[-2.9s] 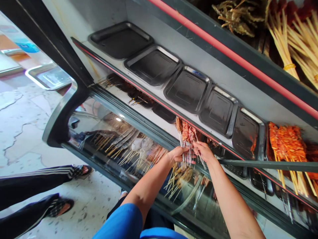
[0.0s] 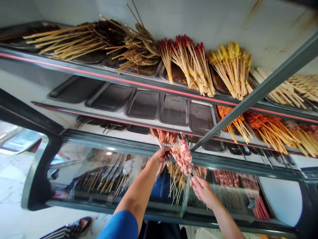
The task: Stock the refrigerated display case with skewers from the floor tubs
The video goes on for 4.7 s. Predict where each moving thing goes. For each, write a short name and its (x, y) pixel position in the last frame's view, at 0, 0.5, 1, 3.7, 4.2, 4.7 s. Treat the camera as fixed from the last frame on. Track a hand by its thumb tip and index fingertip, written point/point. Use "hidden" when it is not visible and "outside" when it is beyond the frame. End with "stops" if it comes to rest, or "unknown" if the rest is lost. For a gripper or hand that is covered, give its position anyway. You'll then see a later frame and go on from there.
bunch of raw meat skewers: (183, 158) (180, 154) (180, 148) (182, 158) (196, 185) (296, 223)
right hand: (192, 178)/(192, 188) (185, 172)/(184, 180) (185, 164)/(183, 170) (186, 179)/(182, 184) (195, 222)/(187, 224) outside

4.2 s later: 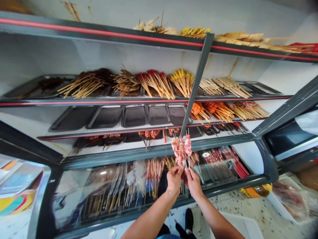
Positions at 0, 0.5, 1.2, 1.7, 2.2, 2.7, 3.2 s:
bunch of raw meat skewers: (182, 150) (229, 146) (244, 142) (262, 145) (292, 151) (274, 148) (252, 148)
left hand: (185, 167)/(184, 169) (235, 164)/(230, 165) (248, 159)/(241, 161) unknown
right hand: (186, 167)/(184, 175) (235, 166)/(225, 166) (247, 161)/(241, 166) (263, 161)/(257, 168) (284, 167)/(273, 172) (271, 165)/(259, 169) (262, 166)/(251, 170)

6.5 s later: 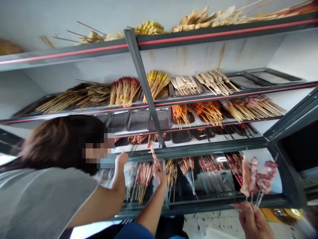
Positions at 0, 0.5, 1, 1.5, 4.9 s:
bunch of raw meat skewers: (257, 178) (289, 201) (261, 184) (241, 163) (230, 167)
right hand: (244, 203)/(237, 205) outside (256, 215)/(241, 209) (242, 196)/(231, 187) (233, 188)/(227, 192)

